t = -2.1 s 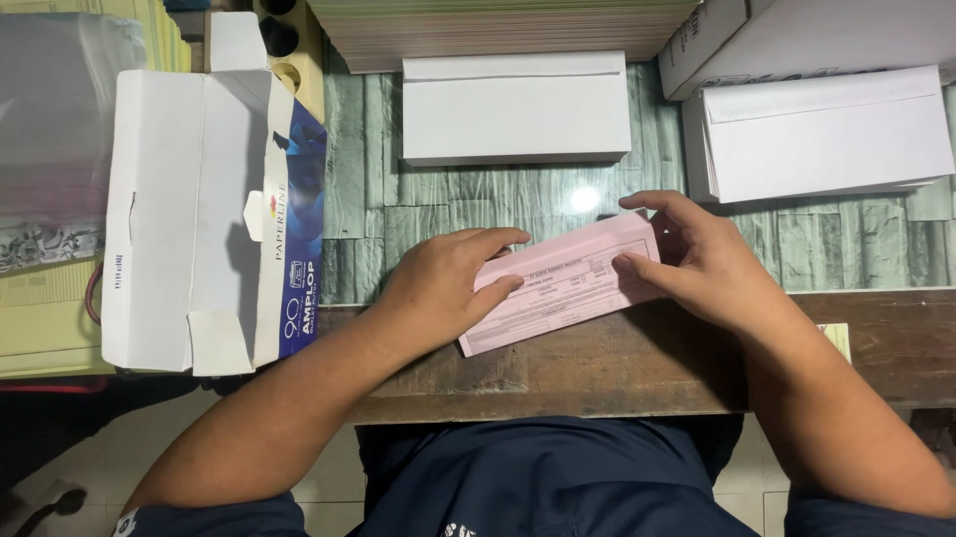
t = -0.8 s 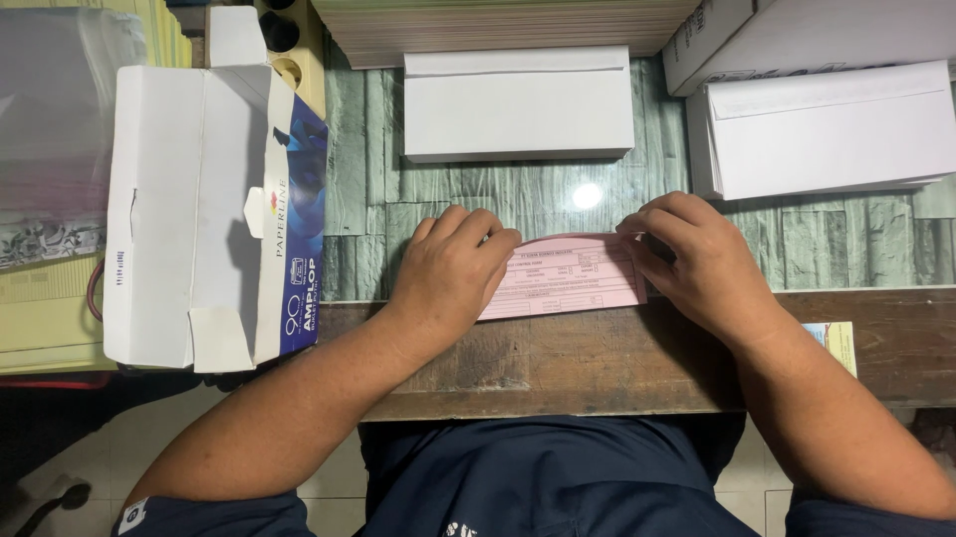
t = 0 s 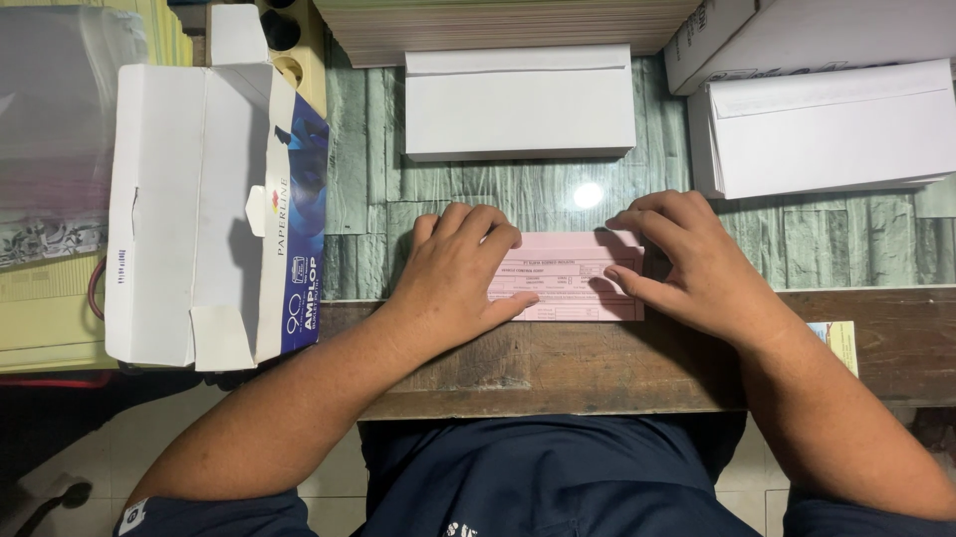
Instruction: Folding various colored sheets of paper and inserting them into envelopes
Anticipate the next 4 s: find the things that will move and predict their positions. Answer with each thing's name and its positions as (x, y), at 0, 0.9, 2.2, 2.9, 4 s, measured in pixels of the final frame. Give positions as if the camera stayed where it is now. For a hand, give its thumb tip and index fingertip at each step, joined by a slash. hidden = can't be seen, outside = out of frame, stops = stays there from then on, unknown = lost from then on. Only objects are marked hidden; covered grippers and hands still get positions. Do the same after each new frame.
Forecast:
folded pink paper form: (545, 276) (550, 269) (549, 280) (542, 316) (542, 316)
white envelope: (832, 128) (832, 128) (849, 149) (508, 205) (477, 202)
left hand: (525, 301)/(513, 247) (534, 289)/(548, 226) (542, 329)/(540, 214) (537, 232)/(525, 243) (434, 193)/(404, 127)
right hand: (607, 269)/(614, 226) (835, 202)/(840, 156) (860, 182)/(872, 183) (527, 284)/(536, 215) (558, 220)/(556, 213)

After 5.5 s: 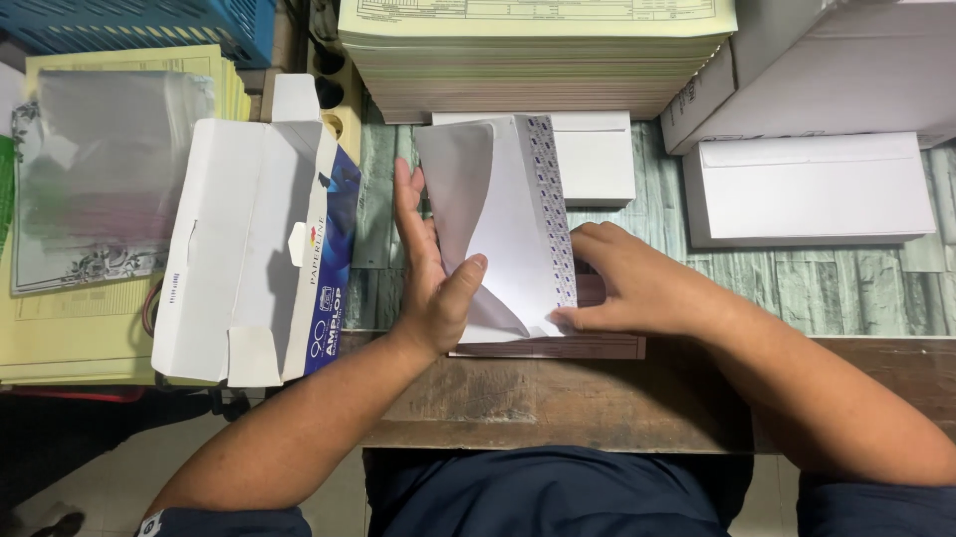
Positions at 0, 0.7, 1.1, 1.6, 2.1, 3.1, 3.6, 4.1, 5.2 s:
folded pink paper form: (560, 343) (585, 302) (601, 289) (685, 140) (569, 222) (578, 241) (577, 235) (579, 238) (579, 256)
white envelope: (497, 227) (496, 234) (492, 232) (494, 230) (479, 226) (488, 232) (487, 228) (518, 232) (535, 257)
left hand: (478, 260)/(395, 163) (493, 259)/(396, 159) (490, 252)/(393, 156) (505, 248)/(398, 166) (503, 245)/(392, 165) (512, 253)/(397, 169) (524, 261)/(399, 169) (483, 245)/(402, 166) (506, 266)/(483, 193)
right hand: (553, 319)/(560, 258) (598, 349)/(599, 261) (626, 294)/(618, 276) (706, 218)/(686, 172) (581, 269)/(569, 224) (590, 239)/(585, 219) (582, 238)/(578, 216) (584, 254)/(581, 248) (563, 270)/(549, 256)

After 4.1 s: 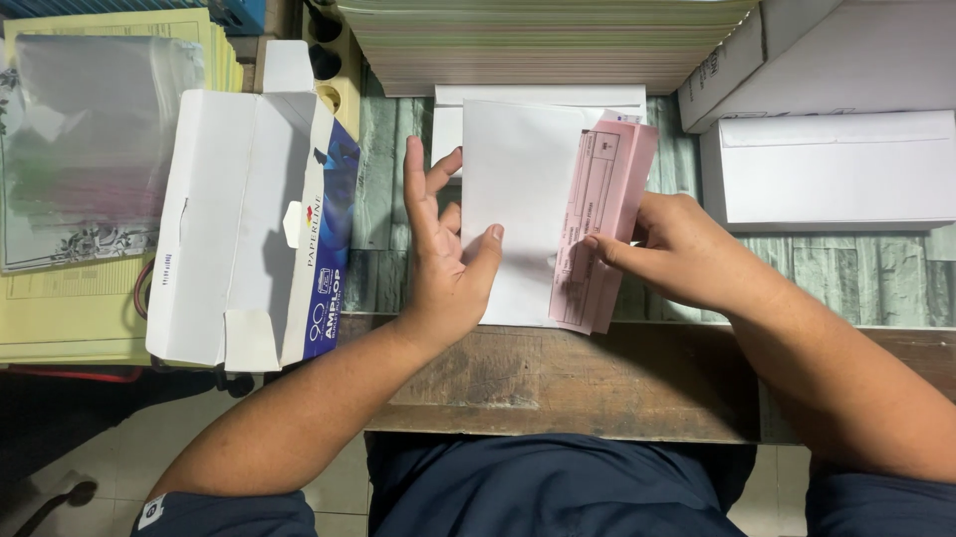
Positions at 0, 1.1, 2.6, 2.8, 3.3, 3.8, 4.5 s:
folded pink paper form: (595, 224) (591, 245) hidden hidden hidden hidden hidden
white envelope: (526, 215) (543, 241) (509, 213) (526, 218) (521, 179) (526, 163) (539, 132)
left hand: (489, 229)/(404, 143) (512, 250)/(490, 173) (494, 226)/(457, 181) (501, 232)/(471, 189) (504, 220)/(480, 183) (478, 207)/(417, 144) (481, 217)/(418, 138)
right hand: (595, 240)/(592, 232) (573, 256)/(558, 240) (572, 241)/(567, 227) (554, 286)/(558, 226) (569, 278)/(552, 175) (562, 265)/(548, 190) (592, 193)/(588, 174)

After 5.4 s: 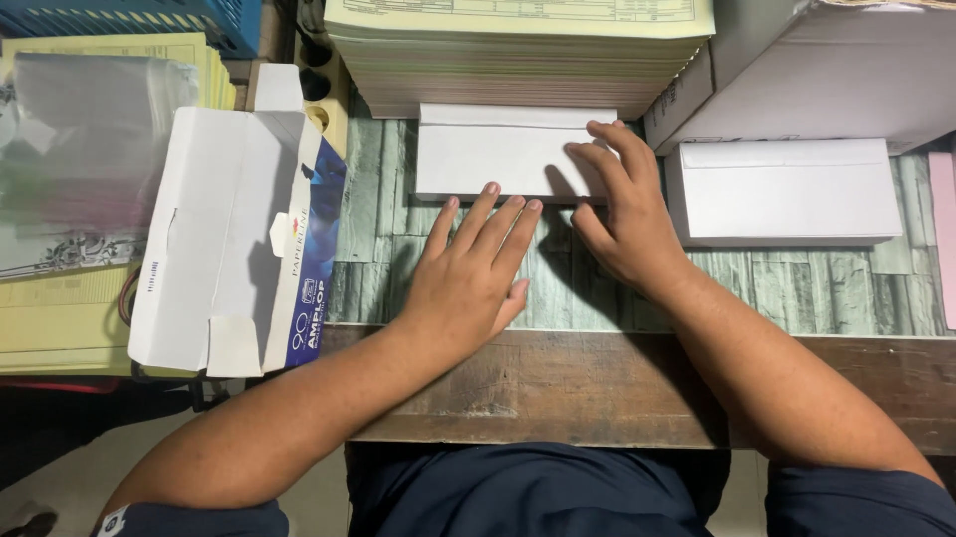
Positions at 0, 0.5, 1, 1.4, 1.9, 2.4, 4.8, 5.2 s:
blue and white envelope box: (239, 240) (252, 236) (251, 241) (253, 243) (322, 269) (635, 276) hidden (917, 207)
left hand: (518, 282)/(538, 208) (545, 234)/(518, 158) (523, 289)/(514, 198) (323, 294)/(283, 227) (323, 374)/(322, 323) (553, 357)/(584, 355) (499, 259)/(480, 265) (499, 260)/(482, 262)
right hand: (586, 196)/(570, 146) (566, 221)/(551, 156) (566, 229)/(548, 162) (556, 234)/(550, 165) (545, 275)/(546, 187) (735, 343)/(745, 244) unknown

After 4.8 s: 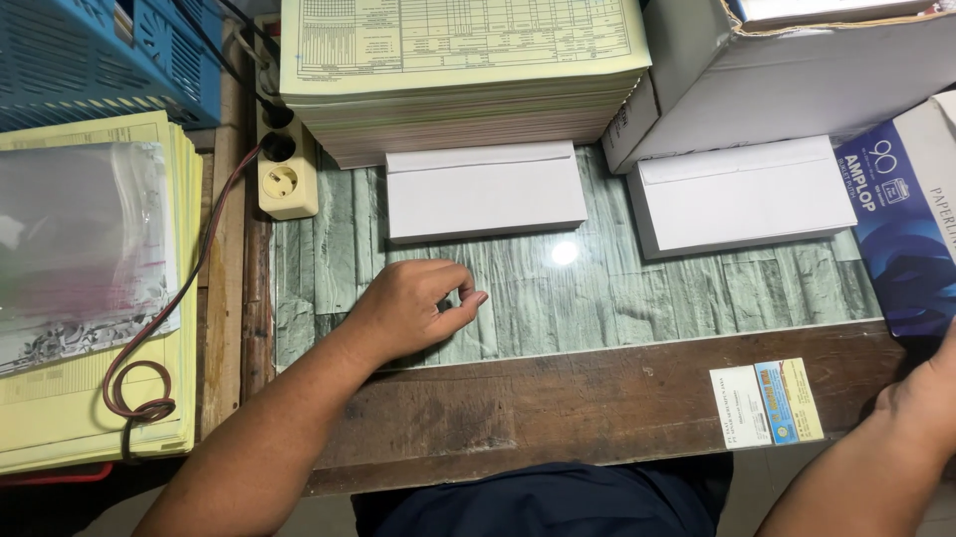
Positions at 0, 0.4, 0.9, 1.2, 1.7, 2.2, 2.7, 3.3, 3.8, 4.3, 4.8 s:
yellow paper form: (463, 42) (463, 42) (463, 42) (462, 33) (467, 31) (512, 146) (561, 366) (492, 338) (493, 326) (485, 325) (486, 329)
left hand: (479, 298)/(461, 305) (479, 297)/(463, 302) (475, 290)/(461, 292) (474, 290)/(463, 293) (474, 291)/(461, 295) (515, 304)/(528, 316) (447, 363)/(438, 353) (490, 341)/(498, 296) (508, 354)/(523, 299) (511, 353)/(521, 292) (502, 336)/(510, 248)

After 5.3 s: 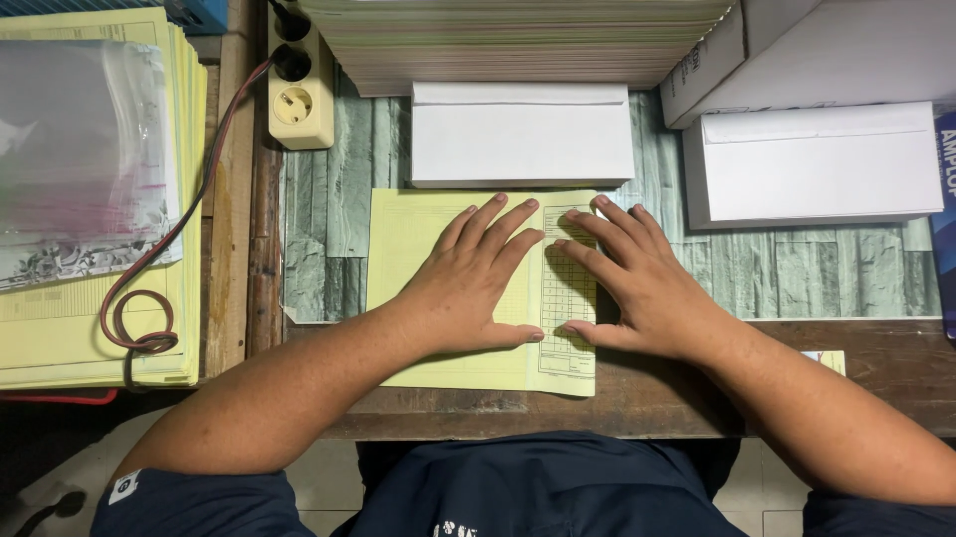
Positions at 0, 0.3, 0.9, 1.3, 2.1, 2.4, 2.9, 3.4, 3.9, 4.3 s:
left hand: (542, 340)/(537, 237) (544, 338)/(540, 233) (541, 343)/(541, 227) (537, 341)/(540, 224) (540, 361)/(538, 223) stops
right hand: (559, 328)/(554, 245) (576, 333)/(563, 245) (570, 341)/(557, 252) (566, 338)/(555, 248) (565, 339)/(553, 248) (564, 339)/(554, 247) (564, 340)/(553, 247) (564, 339)/(554, 249) (569, 330)/(558, 243) (619, 281)/(578, 224)

